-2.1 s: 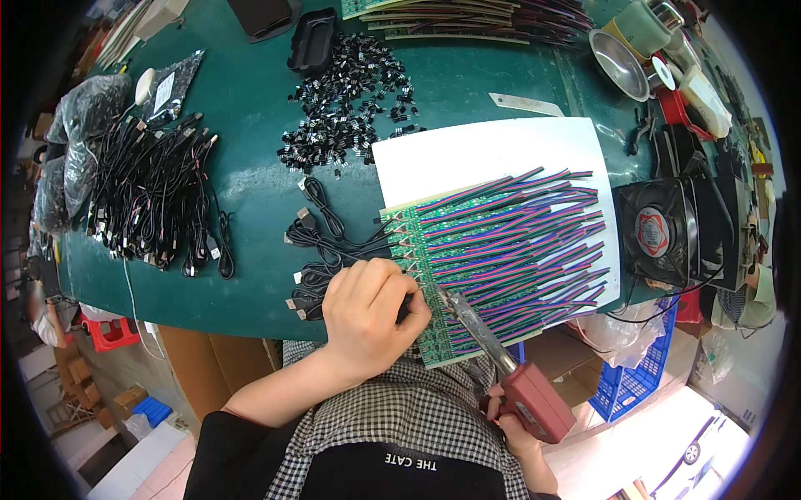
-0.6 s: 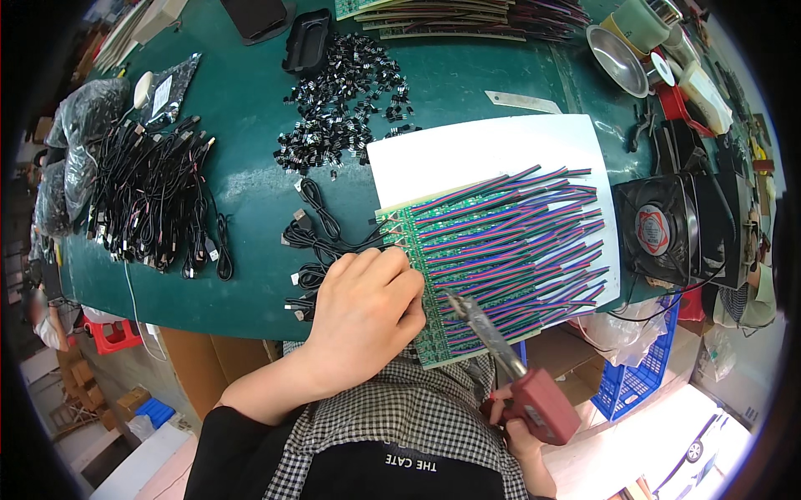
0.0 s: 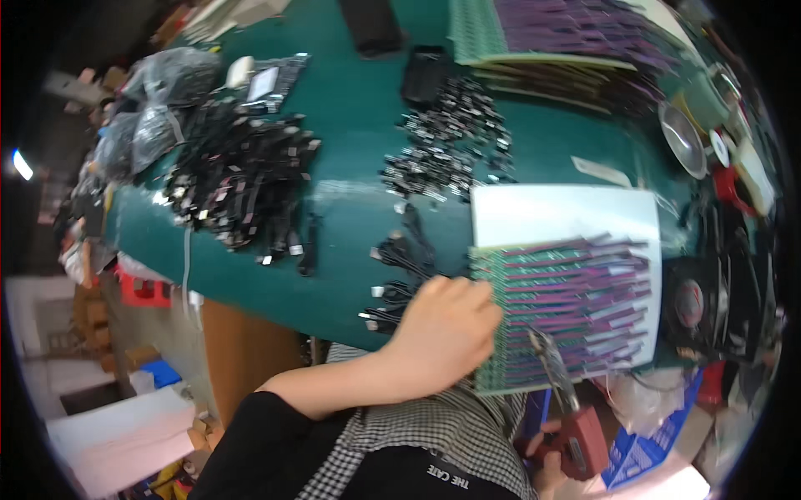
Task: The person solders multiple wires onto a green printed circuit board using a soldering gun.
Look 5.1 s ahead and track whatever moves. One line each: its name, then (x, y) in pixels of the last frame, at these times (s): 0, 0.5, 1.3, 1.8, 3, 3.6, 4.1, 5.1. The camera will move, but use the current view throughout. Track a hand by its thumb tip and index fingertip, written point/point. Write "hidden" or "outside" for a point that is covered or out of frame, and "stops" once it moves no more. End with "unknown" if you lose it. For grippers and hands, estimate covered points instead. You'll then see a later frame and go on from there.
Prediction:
red soldering gun: (576, 425) (550, 423) (618, 452) (640, 421) (604, 419) (566, 426) (545, 431) (538, 436)
black USB cable: (309, 247) (309, 247) (309, 247) (309, 247) (380, 318) stops
left hand: (483, 332)/(482, 327) (470, 329)/(472, 326) (469, 326)/(470, 324) (460, 314)/(458, 306) (474, 339)/(472, 330) (471, 337)/(471, 332) stops
right hand: (546, 452)/(557, 413) (513, 455)/(532, 412) (590, 482)/(607, 432) (676, 420)/(681, 398) (574, 455)/(589, 411) (539, 457)/(542, 418) (497, 453)/(512, 438) (495, 456)/(522, 426)

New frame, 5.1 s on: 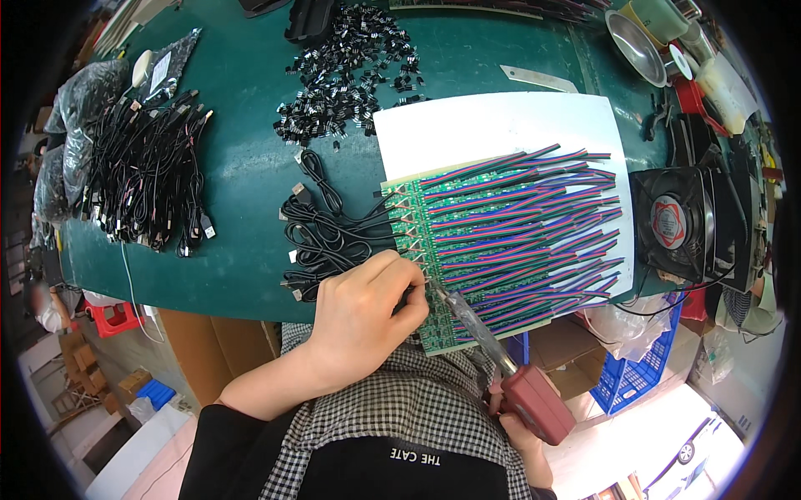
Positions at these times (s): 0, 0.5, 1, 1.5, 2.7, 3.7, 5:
red soldering gun: (522, 386) (522, 386) (533, 386) (539, 385) (532, 385) (553, 380) (555, 377)
black USB cable: (302, 284) (301, 284) (301, 283) (299, 282) (305, 276) (314, 272) hidden
left hand: (413, 293)/(408, 289) (412, 293)/(407, 289) (411, 291)/(409, 288) (407, 291)/(413, 284) (396, 303)/(409, 295) (404, 311)/(419, 294) (305, 233)/(308, 222)
right hand: (479, 412)/(502, 377) (481, 418)/(505, 374) (492, 415)/(498, 392) (515, 424)/(511, 374) (496, 420)/(502, 385) (511, 409)/(511, 385) (526, 413)/(527, 369)

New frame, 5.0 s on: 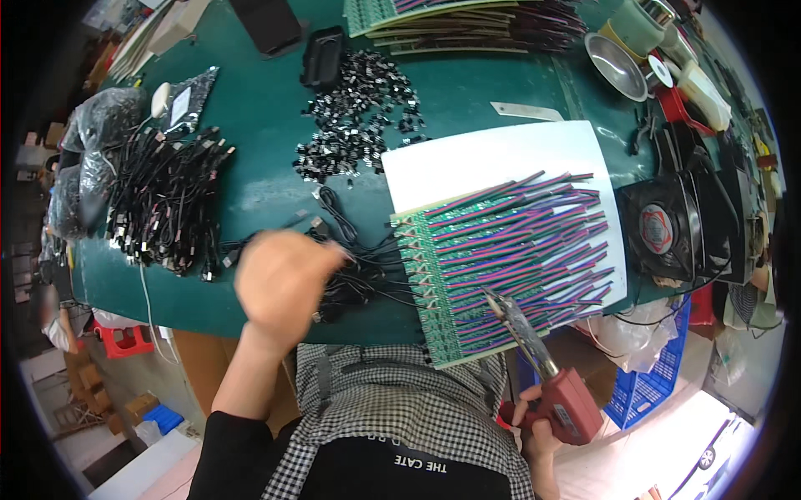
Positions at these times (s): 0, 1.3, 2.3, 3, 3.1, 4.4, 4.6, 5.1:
red soldering gun: (559, 389) (531, 406) (536, 405) (536, 406) (535, 406) (554, 398) (552, 398) (547, 403)
black USB cable: (237, 251) (237, 251) (237, 251) (237, 251) (237, 251) (227, 251) (208, 272) (327, 310)
left hand: (324, 262)/(327, 251) (413, 324)/(418, 314) (409, 332)/(415, 319) (422, 325)/(428, 317) (422, 326)/(428, 319) (297, 210)/(292, 205) (257, 205)/(256, 201) (426, 337)/(426, 328)
right hand: (533, 424)/(533, 384) (496, 433)/(510, 402) (500, 442)/(518, 397) (508, 444)/(517, 398) (505, 446)/(519, 398) (535, 426)/(537, 396) (524, 436)/(531, 394) (517, 439)/(519, 403)

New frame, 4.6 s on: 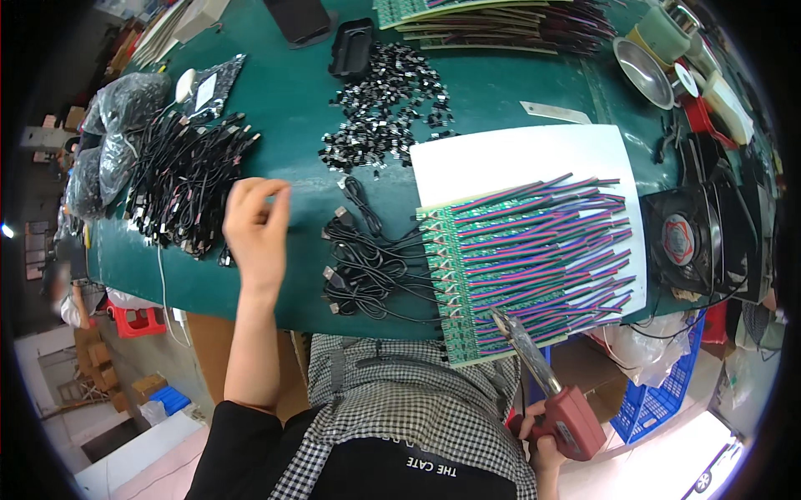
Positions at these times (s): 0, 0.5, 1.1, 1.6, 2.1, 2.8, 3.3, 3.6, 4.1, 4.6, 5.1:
red soldering gun: (563, 404) (558, 408) (554, 409) (541, 411) (540, 415) (541, 417) (536, 417) (552, 414) (584, 400) (577, 403) (569, 390)
black USB cable: (229, 254) (345, 298) (346, 299) (345, 297) (346, 297) (346, 297) (345, 297) (343, 296) (344, 298) stops
black USB cable: (233, 243) (233, 243) (233, 243) (233, 243) (233, 243) (233, 243) (233, 243) (233, 243) (233, 243) (225, 248) (413, 377)
left hand: (283, 191)/(282, 186) (445, 333)/(446, 323) (431, 340)/(452, 323) (430, 338)/(451, 321) (431, 340)/(451, 320) (438, 337)/(454, 324) (442, 334)/(453, 324) (441, 332)/(451, 324) (365, 255)/(365, 233) (257, 178)/(258, 172) (446, 379)/(460, 370)
right hand: (533, 440)/(543, 398) (527, 442)/(531, 406) (529, 444)/(528, 404) (509, 446)/(528, 399) (500, 449)/(525, 405) (500, 450)/(524, 408) (502, 453)/(525, 406) (519, 449)/(528, 409) (550, 411)/(537, 382) (543, 439)/(528, 409) (513, 423)/(529, 385)

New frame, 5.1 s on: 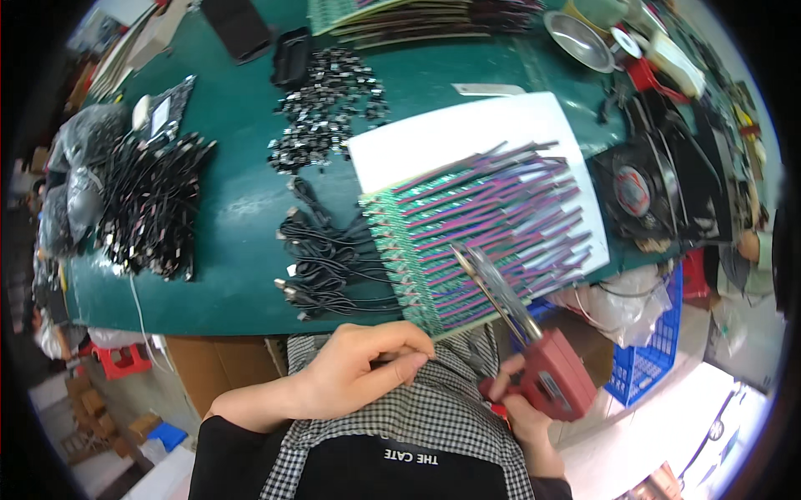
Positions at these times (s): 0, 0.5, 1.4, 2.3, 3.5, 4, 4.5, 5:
red soldering gun: (546, 355) (512, 329) (553, 356) (526, 381) (528, 388) (524, 391) (570, 370) (573, 357)
black USB cable: (382, 362) (422, 371) (312, 293) (308, 293) (309, 291) (309, 291) (320, 290) (308, 291)
left hand: (414, 359)/(427, 348) (455, 374)/(451, 373) (410, 323)/(406, 315) (407, 313)/(403, 305) (406, 322)/(407, 314) (409, 320)/(409, 314) (421, 321)/(413, 316) (201, 183)/(182, 155)
right hand: (494, 396)/(504, 357) (457, 379)/(485, 325) (507, 402)/(524, 357) (492, 417)/(500, 387) (503, 425)/(503, 392) (493, 428)/(505, 389) (558, 402)/(542, 374) (549, 393)/(537, 364)

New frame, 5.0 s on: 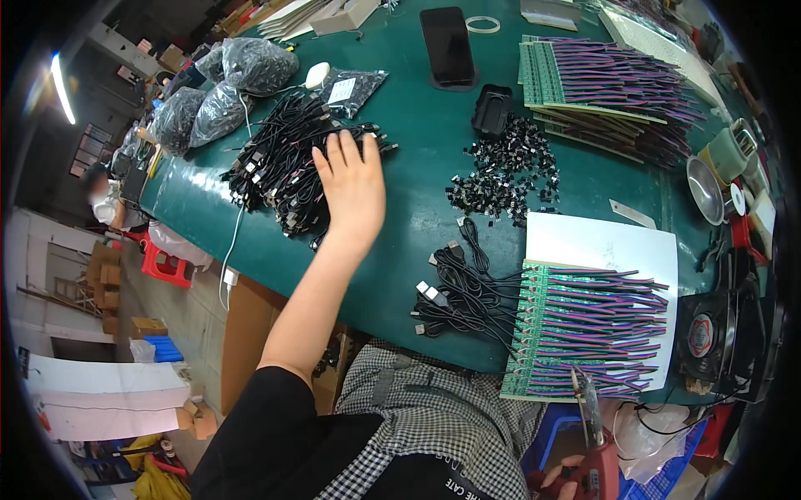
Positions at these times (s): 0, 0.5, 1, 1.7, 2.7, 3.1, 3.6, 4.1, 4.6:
red soldering gun: (599, 457) (598, 457) (603, 461) (585, 414) (582, 416) (596, 437) (551, 474) (542, 472) (556, 476)
black USB cable: hidden (337, 174) (297, 145) (503, 422) (501, 420) (477, 389) (496, 379) stops
left hand: (372, 172)/(370, 139) (331, 169)/(346, 157) (298, 112)/(307, 100) (521, 436)/(522, 433) (518, 439)/(519, 435) (502, 397)/(506, 392) (502, 381)/(503, 374) stops
right hand: (568, 480)/(568, 455) (565, 481)/(568, 454) (570, 484)/(582, 455) (524, 437)/(549, 417) (516, 440)/(573, 400) (526, 456)/(575, 419) (513, 499)/(524, 475) (505, 497)/(535, 461) (523, 496)/(528, 473)

